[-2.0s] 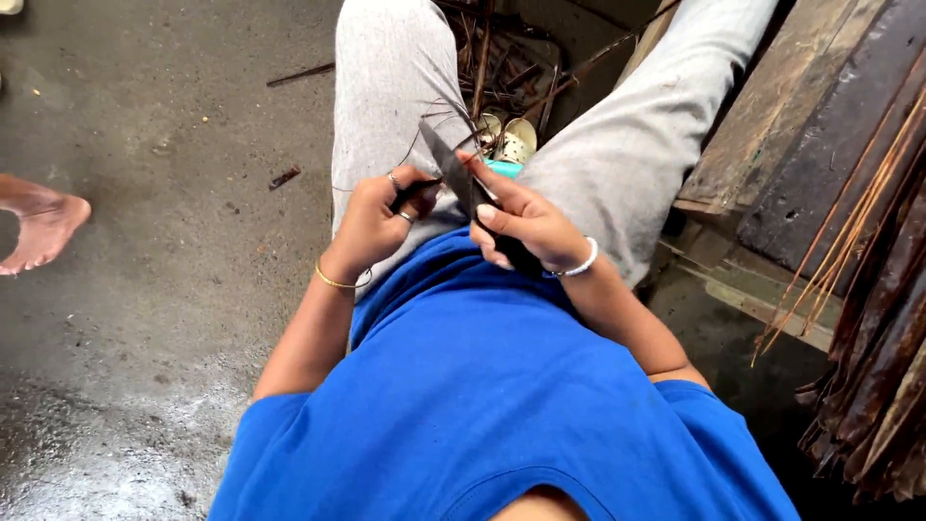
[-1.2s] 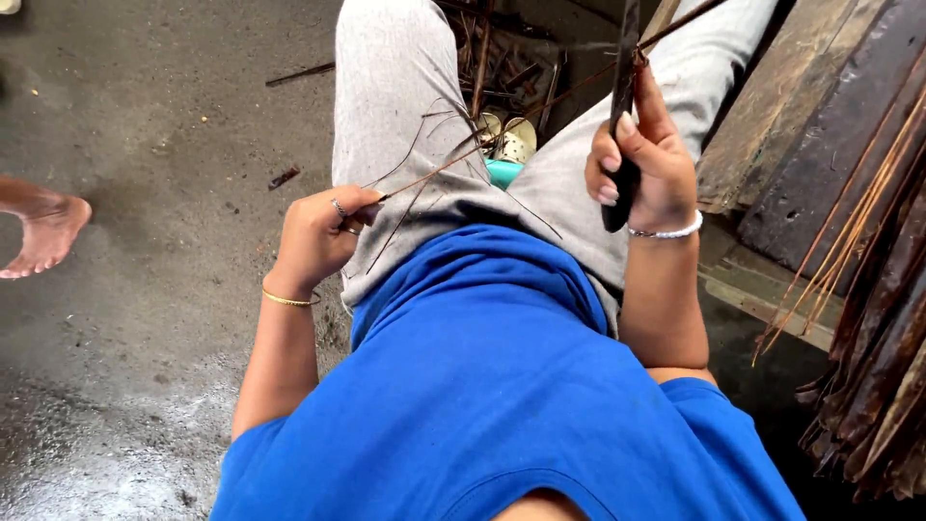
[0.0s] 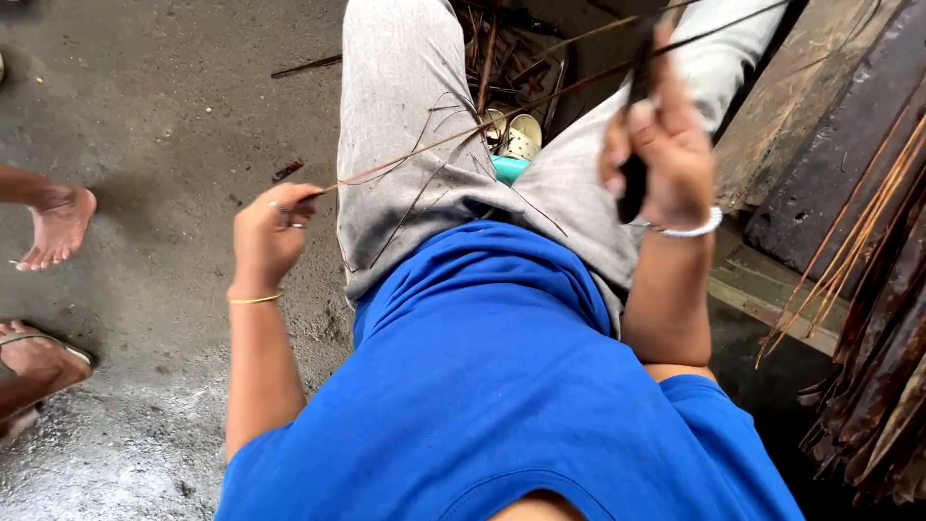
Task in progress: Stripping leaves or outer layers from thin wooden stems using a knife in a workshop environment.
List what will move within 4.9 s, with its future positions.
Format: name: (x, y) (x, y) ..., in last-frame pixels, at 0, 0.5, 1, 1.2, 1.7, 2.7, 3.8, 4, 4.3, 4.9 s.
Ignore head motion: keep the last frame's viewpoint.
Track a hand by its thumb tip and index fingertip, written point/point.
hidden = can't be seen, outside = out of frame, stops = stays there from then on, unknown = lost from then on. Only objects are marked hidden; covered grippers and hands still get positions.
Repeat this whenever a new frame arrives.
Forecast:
black-handled knife: (639, 104) (472, 182) (552, 132) (488, 179) (543, 143) (511, 151) (595, 122) (644, 105) (677, 98) (550, 154)
thin palm leaf stem: (528, 107) (563, 100) (564, 94) (557, 94) (549, 103) (531, 103) (528, 116) (526, 121) (534, 123) (575, 100)
left hand: (293, 218)/(320, 194) (452, 189)/(462, 178) (430, 196)/(442, 168) (436, 196)/(447, 170) (423, 198)/(438, 190) (402, 217)/(434, 201) (366, 216)/(391, 205) (359, 215)/(379, 204) (346, 227)/(365, 210) (507, 152)/(523, 155)
right hand: (634, 117)/(657, 45) (481, 201)/(469, 147) (550, 143)/(554, 80) (499, 194)/(490, 131) (545, 171)/(547, 99) (534, 169)/(527, 106) (600, 136)/(609, 61) (641, 112)/(664, 42) (678, 94)/(718, 28) (555, 177)/(560, 112)

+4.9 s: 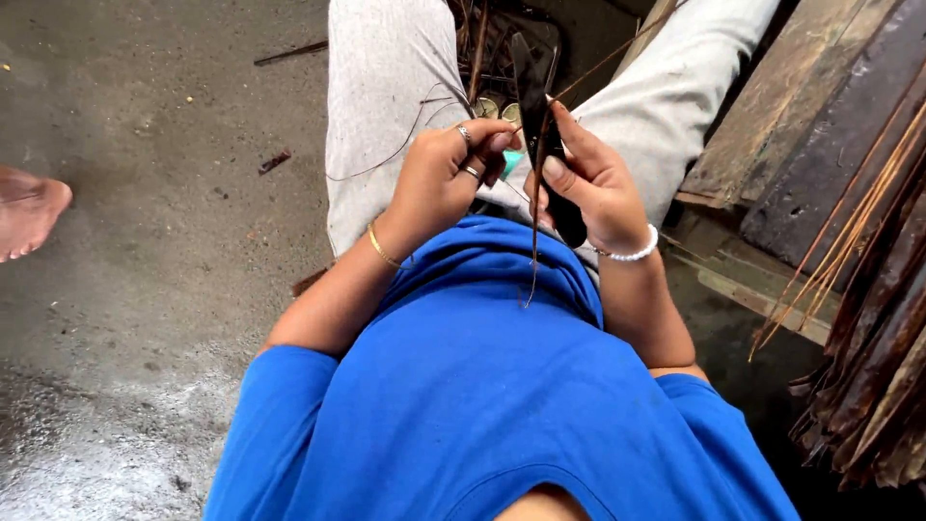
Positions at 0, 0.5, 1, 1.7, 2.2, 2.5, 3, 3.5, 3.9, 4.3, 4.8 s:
black-handled knife: (546, 142) (521, 167) (550, 149) (585, 128) (522, 166) (591, 128) (633, 124) (560, 156) (636, 123) (573, 151) (646, 133)
thin palm leaf stem: (572, 85) (556, 100) (569, 96) (559, 107) (550, 104) (562, 113) (565, 134) (587, 93) (583, 112) (587, 110) (590, 127)
left hand: (502, 140)/(518, 143) (481, 158)/(488, 182) (468, 176)/(473, 171) (440, 195)/(451, 190) (457, 184)/(468, 169) (468, 193)/(479, 185) (446, 207)/(453, 223) (510, 165)/(522, 155) (474, 184)/(483, 196) (478, 186)/(488, 203) (462, 206)/(466, 230)
right hand: (551, 166)/(556, 98) (537, 187)/(524, 117) (554, 175)/(544, 104) (588, 159)/(595, 84) (533, 185)/(532, 125) (583, 162)/(592, 91) (627, 141)/(645, 67) (563, 184)/(568, 115) (630, 146)/(647, 67) (585, 184)/(585, 107) (651, 154)/(668, 71)

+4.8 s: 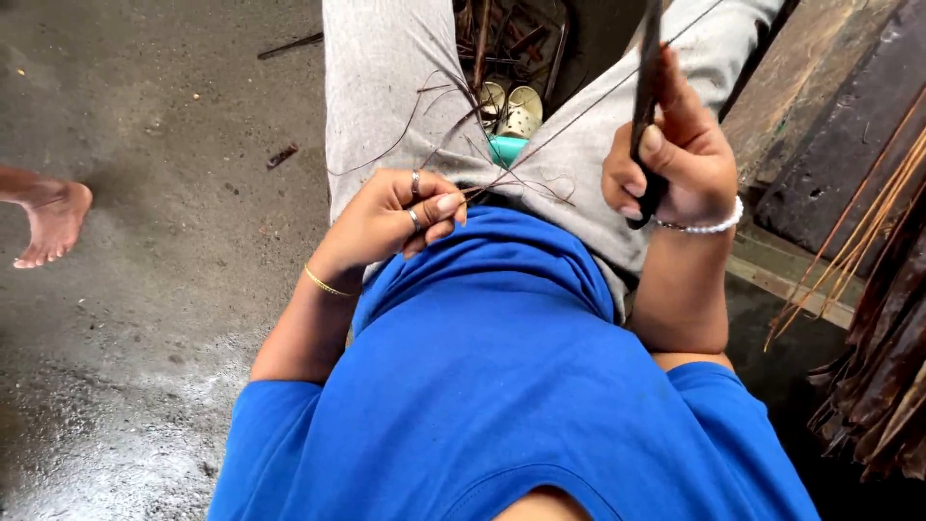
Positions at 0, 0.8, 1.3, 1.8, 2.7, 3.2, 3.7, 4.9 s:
black-handled knife: (645, 116) (775, 97) (491, 176) (485, 181) (567, 135) (799, 123) (521, 144) (531, 150)
thin palm leaf stem: (586, 111) (578, 97) (555, 73) (554, 83) (532, 98) (239, 75) (256, 206) (513, 135)
left hand: (455, 199)/(460, 223) (412, 191)/(422, 192) (438, 191)/(450, 191) (465, 166)/(472, 173) (414, 185)/(421, 202) (244, 131)/(256, 127) (383, 158)/(365, 157) (490, 164)/(507, 163)
right hand: (652, 139)/(666, 48) (804, 56)/(787, 13) (511, 194)/(493, 120) (496, 199)/(471, 140) (577, 152)/(561, 76) (815, 92)/(821, 51) (529, 172)/(519, 79) (545, 164)/(530, 107)

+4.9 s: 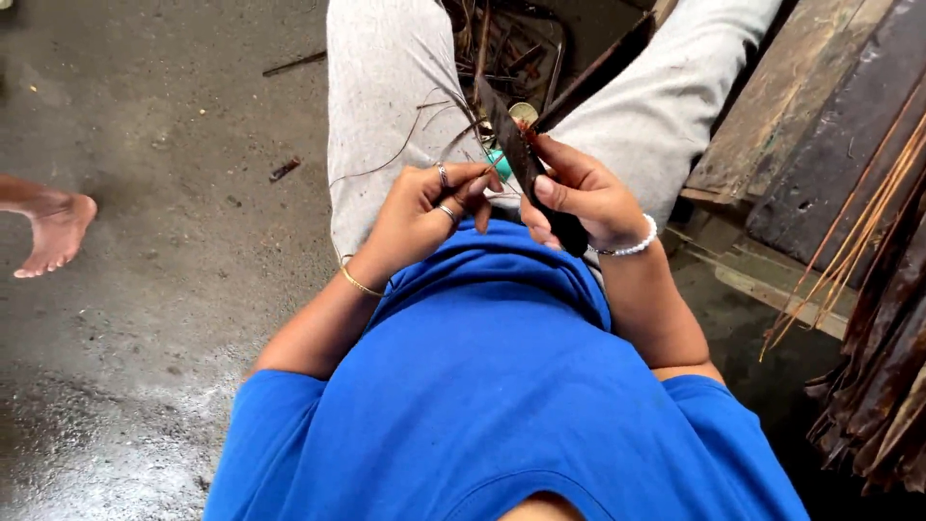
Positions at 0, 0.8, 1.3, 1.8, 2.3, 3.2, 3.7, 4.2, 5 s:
black-handled knife: (527, 166) (499, 185) (626, 98) (505, 170) (496, 162) (528, 148) (542, 133) (559, 108) (502, 178)
thin palm leaf stem: (509, 152) (508, 139) (501, 182) (517, 131) (514, 126) (507, 145) (496, 150) (482, 137) (508, 140)
left hand: (488, 180)/(504, 179) (474, 186)/(482, 208) (462, 217)/(466, 241) (469, 191)/(481, 212) (462, 196)/(472, 203) (457, 205)/(462, 227) (449, 208)/(451, 230) (433, 207)/(436, 231) (443, 218)/(438, 217)
right hand: (541, 180)/(525, 126) (520, 199)/(492, 132) (624, 72)/(628, 67) (518, 185)/(496, 133) (514, 180)/(484, 130) (539, 165)/(521, 109) (545, 149)/(525, 100) (563, 130)/(543, 68) (522, 187)/(491, 146)

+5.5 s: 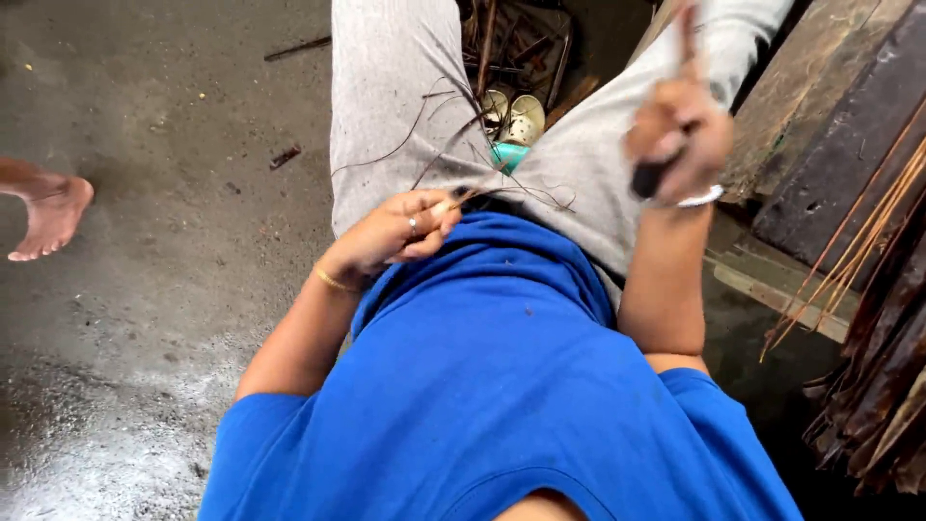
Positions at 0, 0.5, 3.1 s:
black-handled knife: (668, 101) (529, 90) (525, 73)
thin palm leaf stem: (499, 174) (792, 295) hidden
left hand: (445, 205)/(443, 224) (781, 252)/(789, 241) outside
right hand: (678, 89)/(691, 20) (537, 96)/(534, 61) (527, 81)/(530, 43)

